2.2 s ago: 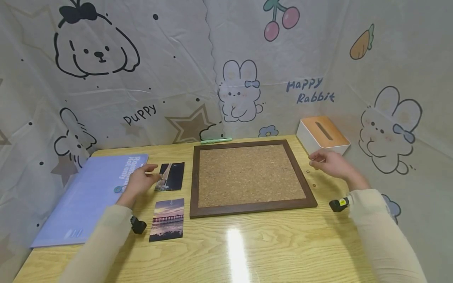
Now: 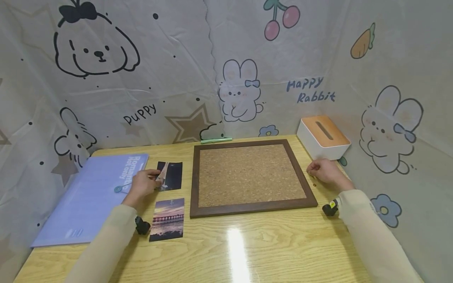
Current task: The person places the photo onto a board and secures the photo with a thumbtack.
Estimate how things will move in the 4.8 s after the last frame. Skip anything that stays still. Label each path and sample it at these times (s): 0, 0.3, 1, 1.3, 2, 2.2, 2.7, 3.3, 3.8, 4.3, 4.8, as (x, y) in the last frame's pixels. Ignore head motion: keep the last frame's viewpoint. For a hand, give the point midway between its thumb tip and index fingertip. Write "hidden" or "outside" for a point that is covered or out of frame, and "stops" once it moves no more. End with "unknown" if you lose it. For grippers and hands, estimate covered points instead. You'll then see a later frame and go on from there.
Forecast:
dark Eiffel Tower photo: (168, 176) (168, 176) (168, 176) (168, 174) (179, 171) (183, 171) (199, 173) (214, 182) (217, 184) (220, 184) (221, 183)
small thumbtack: (308, 171) (309, 171) (306, 165) (303, 163) (292, 162) (289, 161) (279, 158) (267, 160) (254, 163) (241, 165) (231, 168)
left hand: (163, 175) (161, 173) (159, 170) (158, 169) (169, 169) (174, 169) (188, 171) (204, 178) (208, 182) (211, 183) (212, 184)
right hand: (306, 171) (306, 170) (304, 164) (301, 162) (291, 160) (287, 160) (278, 158) (266, 160) (253, 164) (241, 166) (233, 169)

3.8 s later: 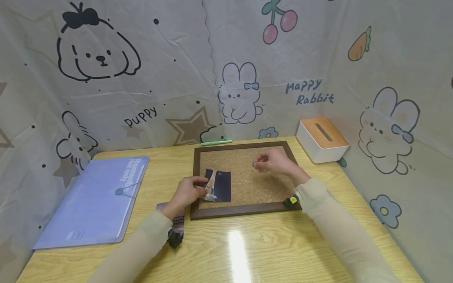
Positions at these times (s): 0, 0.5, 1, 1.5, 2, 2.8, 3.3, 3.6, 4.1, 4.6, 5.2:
small thumbtack: (253, 164) (241, 166) (231, 170) (225, 172) stops
left hand: (208, 184) (212, 185) (213, 185) (212, 185) (213, 185) (213, 185) (213, 187) (212, 187) (211, 186) (200, 179) (186, 178)
right hand: (253, 165) (241, 168) (233, 171) (224, 172) (223, 172) (224, 171) (224, 172) (224, 170) (225, 170) (232, 167) (248, 165)

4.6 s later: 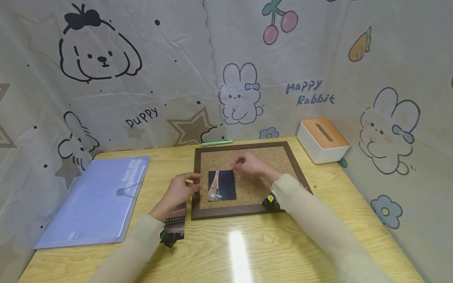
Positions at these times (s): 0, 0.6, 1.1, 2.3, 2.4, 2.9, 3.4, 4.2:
sunset bridge photo: (174, 222) (174, 222) (174, 222) (168, 221) (169, 222) (170, 222) (170, 217) (171, 204)
left hand: (201, 179) (186, 178) (173, 186) (166, 209) (166, 209) (164, 213) (162, 209) (162, 195)
right hand: (233, 167) (249, 165) (264, 165) (296, 169) (297, 169) (307, 175) (313, 183) (312, 178)

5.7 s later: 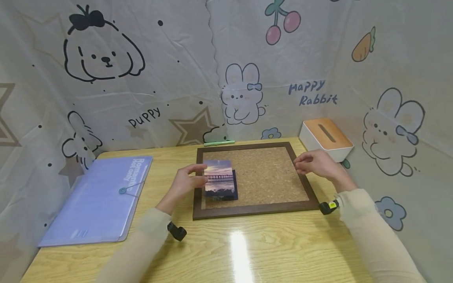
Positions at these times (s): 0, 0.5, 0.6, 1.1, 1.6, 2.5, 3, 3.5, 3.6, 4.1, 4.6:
sunset bridge photo: (219, 178) (239, 177) (242, 177) (258, 178) (264, 180) (267, 185) stops
small thumbtack: (294, 164) (288, 162) (286, 161) (281, 160) (277, 161) (267, 171) stops
left hand: (207, 171) (228, 170) (231, 170) (247, 170) (253, 174) (253, 179) stops
right hand: (293, 163) (286, 161) (284, 160) (279, 160) (276, 160) (265, 171) stops

